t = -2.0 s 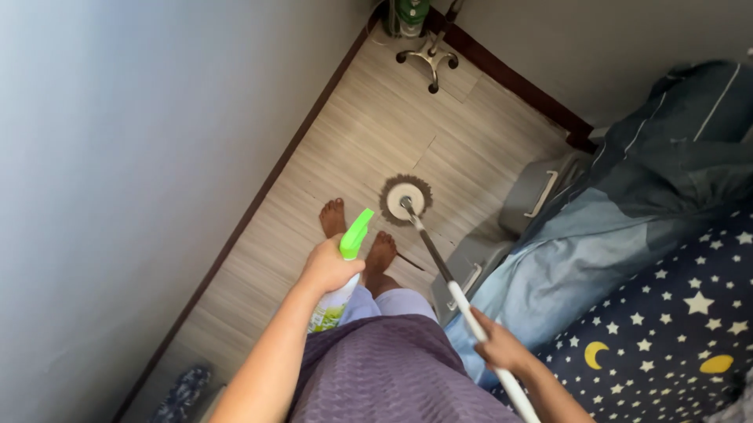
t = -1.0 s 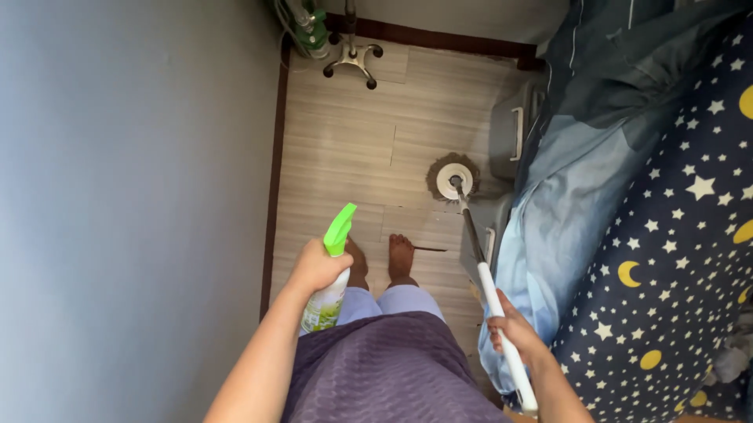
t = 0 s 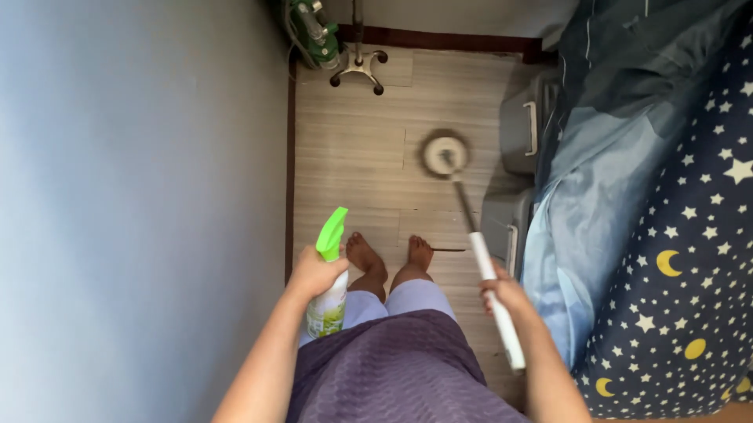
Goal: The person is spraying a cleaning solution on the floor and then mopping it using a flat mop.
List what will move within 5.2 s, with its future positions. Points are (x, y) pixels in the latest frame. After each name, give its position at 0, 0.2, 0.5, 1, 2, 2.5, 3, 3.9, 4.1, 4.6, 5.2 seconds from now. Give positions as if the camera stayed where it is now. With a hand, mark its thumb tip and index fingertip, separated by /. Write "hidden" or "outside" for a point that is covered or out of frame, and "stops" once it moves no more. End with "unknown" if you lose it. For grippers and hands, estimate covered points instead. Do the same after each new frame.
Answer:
round-head mop with white handle: (471, 223) (492, 213) (415, 213) (417, 198) (368, 217) (514, 253) (424, 256) (516, 293) (516, 298) (505, 301) (374, 310)
white spray bottle with green trigger head: (329, 277) (332, 282) (338, 283) (348, 282) (362, 292) (405, 315) (419, 362) (425, 408) (421, 410) outside outside
left hand: (343, 261)/(340, 246) (349, 265)/(345, 252) (354, 267)/(351, 253) (369, 268)/(363, 256) (382, 276)/(374, 263) (424, 303)/(411, 275) (436, 348)/(419, 316) (432, 389)/(415, 369) (428, 391)/(406, 369) (406, 407)/(387, 389) outside/(373, 411)
right hand: (480, 287)/(488, 258) (486, 265)/(496, 240) (426, 278)/(433, 240) (431, 253)/(436, 226) (400, 280)/(397, 248) (519, 308)/(519, 279) (456, 303)/(443, 269) (548, 345)/(543, 313) (547, 346)/(545, 317) (542, 358)/(532, 317) (409, 341)/(398, 310)

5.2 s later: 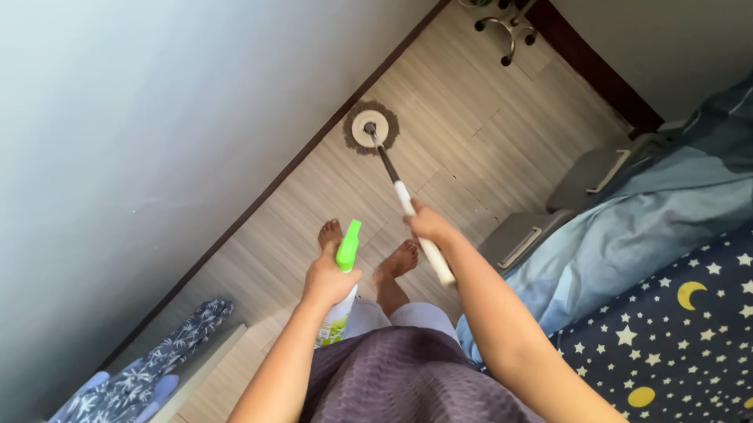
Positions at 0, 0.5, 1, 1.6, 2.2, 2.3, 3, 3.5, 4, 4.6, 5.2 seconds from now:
round-head mop with white handle: (395, 179) (467, 270) (409, 198) (467, 271) (441, 247) (422, 230) (424, 217) (446, 252) (367, 186) (440, 297) (361, 201)
white spray bottle with green trigger head: (340, 288) (354, 275) (352, 285) (376, 270) (323, 252) (314, 248) (311, 231) (303, 234) (297, 237) (315, 238) (301, 236)
left hand: (356, 271)/(339, 239) (371, 261)/(359, 229) (370, 269)/(355, 242) (396, 268)/(392, 238) (346, 244)/(347, 213) (336, 240)/(335, 216) (335, 227)/(335, 203) (328, 229)/(328, 206) (321, 231)/(319, 209) (339, 239)/(344, 214) (327, 231)/(328, 204)
right hand: (404, 223)/(410, 199) (492, 334)/(495, 303) (431, 246)/(430, 219) (470, 334)/(479, 311) (422, 299)/(438, 279) (406, 281)/(427, 261) (413, 265)/(422, 247) (424, 296)/(443, 282) (363, 235)/(375, 210) (413, 346)/(432, 331) (358, 260)/(370, 228)

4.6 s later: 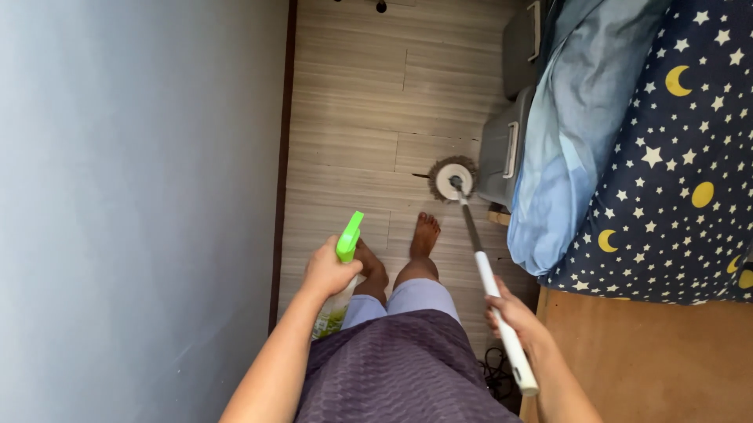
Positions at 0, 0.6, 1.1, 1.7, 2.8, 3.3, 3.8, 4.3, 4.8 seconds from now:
round-head mop with white handle: (476, 243) (353, 217) (437, 246) (419, 242) (347, 216) (339, 131) (350, 231) (341, 124) (347, 196)
white spray bottle with green trigger head: (339, 277) (326, 284) (303, 286) (311, 277) (313, 296) (309, 302) (319, 291) (308, 295) (308, 290)
left hand: (358, 263)/(346, 239) (343, 264)/(327, 242) (310, 264)/(297, 248) (320, 253)/(306, 243) (320, 275)/(302, 257) (316, 280)/(297, 265) (327, 270)/(311, 255) (312, 273)/(295, 258) (311, 267)/(297, 254)
right hand: (486, 300)/(492, 274) (388, 265)/(377, 232) (472, 308)/(466, 270) (462, 302)/(449, 263) (387, 254)/(376, 223) (370, 170)/(368, 147) (397, 269)/(382, 241) (373, 162)/(371, 137) (385, 245)/(376, 211)

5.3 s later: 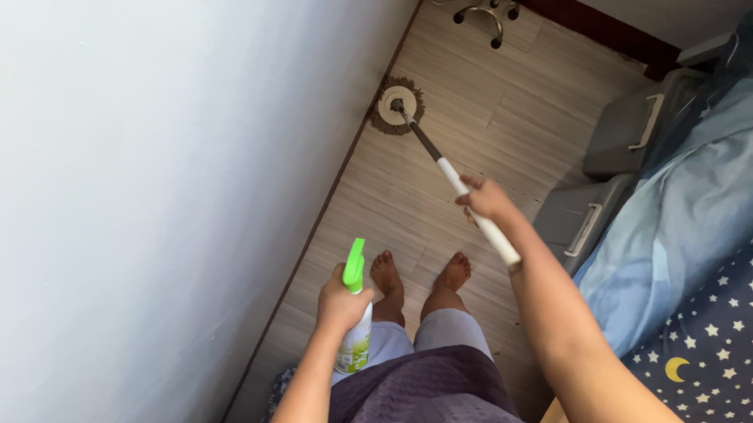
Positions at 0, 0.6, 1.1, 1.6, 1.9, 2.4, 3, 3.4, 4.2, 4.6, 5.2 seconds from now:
round-head mop with white handle: (437, 155) (434, 221) (481, 114) (482, 60) (467, 151) (493, 88) (457, 162) (419, 251) (512, 303) (432, 241) (545, 310)
white spray bottle with green trigger head: (354, 308) (379, 287) (411, 258) (429, 245) (430, 231) (434, 246) (415, 270) (402, 347) (425, 414) (456, 404) (483, 414)
left hand: (368, 288)/(353, 269) (393, 267)/(379, 247) (423, 238)/(403, 221) (440, 225)/(417, 196) (443, 212)/(421, 191) (446, 225)/(421, 199) (425, 249)/(402, 232) (408, 326)/(385, 310) (433, 397)/(406, 369) (464, 386)/(429, 352) (490, 393)/(465, 368)
right hand: (458, 203)/(461, 176) (474, 275)/(463, 243) (524, 157)/(515, 133) (496, 115)/(498, 87) (505, 203)/(494, 176) (527, 128)/(522, 107) (493, 211)/(484, 182) (469, 287)/(451, 256) (574, 353)/(558, 320) (472, 276)/(463, 248) (606, 362)/(585, 327)

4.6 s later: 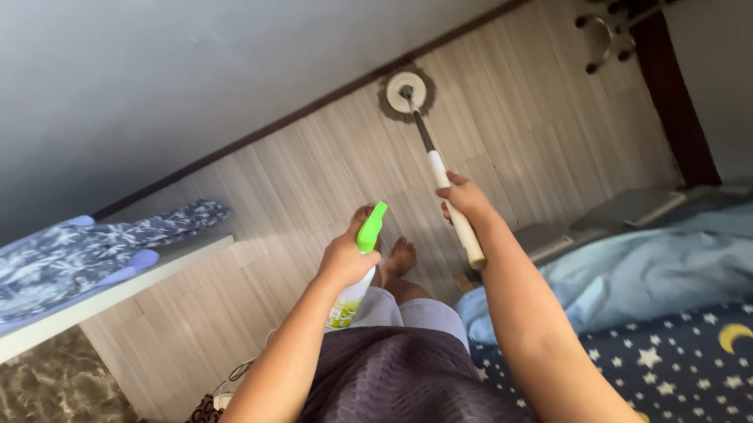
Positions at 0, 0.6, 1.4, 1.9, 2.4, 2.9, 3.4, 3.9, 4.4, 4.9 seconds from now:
round-head mop with white handle: (431, 148) (474, 271) (477, 262) (451, 158) (469, 254) (435, 272) (414, 263) (411, 321) (420, 313) (417, 306)
white spray bottle with green trigger head: (356, 267) (371, 291) (373, 295) (362, 308) (347, 293) (300, 264) (291, 240) (311, 253) (316, 243) (311, 236)
left hand: (375, 255)/(365, 214) (390, 278)/(383, 250) (392, 284)/(387, 260) (380, 295)/(373, 269) (368, 283)/(365, 257) (321, 261)/(331, 227) (313, 244)/(324, 223) (326, 262)/(338, 243) (340, 250)/(348, 231) (336, 241)/(340, 222)
right hand: (440, 198)/(448, 177) (491, 336)/(495, 305) (492, 329)/(495, 298) (457, 206)/(461, 182) (468, 315)/(476, 290) (411, 329)/(426, 304) (386, 312)/(405, 305) (376, 361)/(391, 358) (384, 340)/(398, 336) (379, 329)/(391, 320)

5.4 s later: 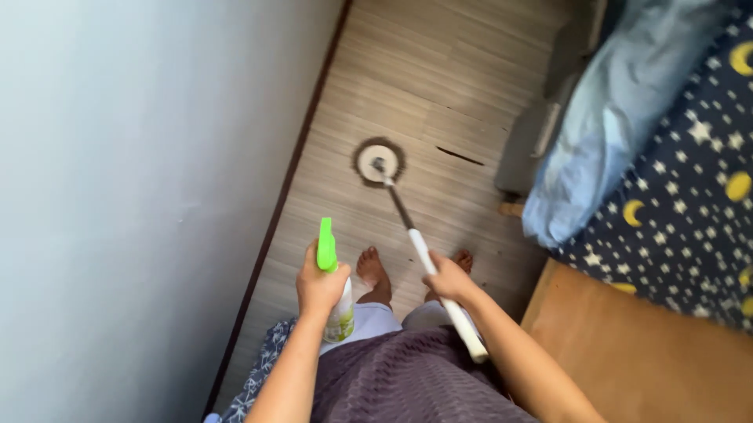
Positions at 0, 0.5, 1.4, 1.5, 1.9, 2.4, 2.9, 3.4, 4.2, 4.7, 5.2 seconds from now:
round-head mop with white handle: (409, 224) (419, 218) (365, 176) (374, 179) (504, 227) (421, 163) (459, 148) (422, 123) (379, 99) (371, 153) (359, 152)
white spray bottle with green trigger head: (333, 283) (351, 272) (335, 272) (332, 271) (364, 261) (378, 248) (408, 219) (399, 222) (308, 246) (282, 231) (286, 236)
left hand: (342, 263)/(319, 237) (364, 255)/(349, 228) (348, 256)/(330, 228) (345, 254)/(328, 227) (380, 247)/(364, 219) (390, 231)/(367, 208) (417, 198)/(392, 179) (406, 202)/(384, 188) (318, 228)/(306, 207) (294, 215)/(287, 189) (301, 223)/(296, 194)
right hand: (426, 277)/(430, 246) (440, 270)/(443, 241) (385, 224)/(382, 193) (398, 227)/(395, 194) (509, 286)/(519, 256) (454, 216)/(443, 180) (503, 200)/(487, 168) (458, 173)/(445, 142) (390, 151)/(393, 116) (383, 208)/(389, 176) (367, 209)/(376, 173)

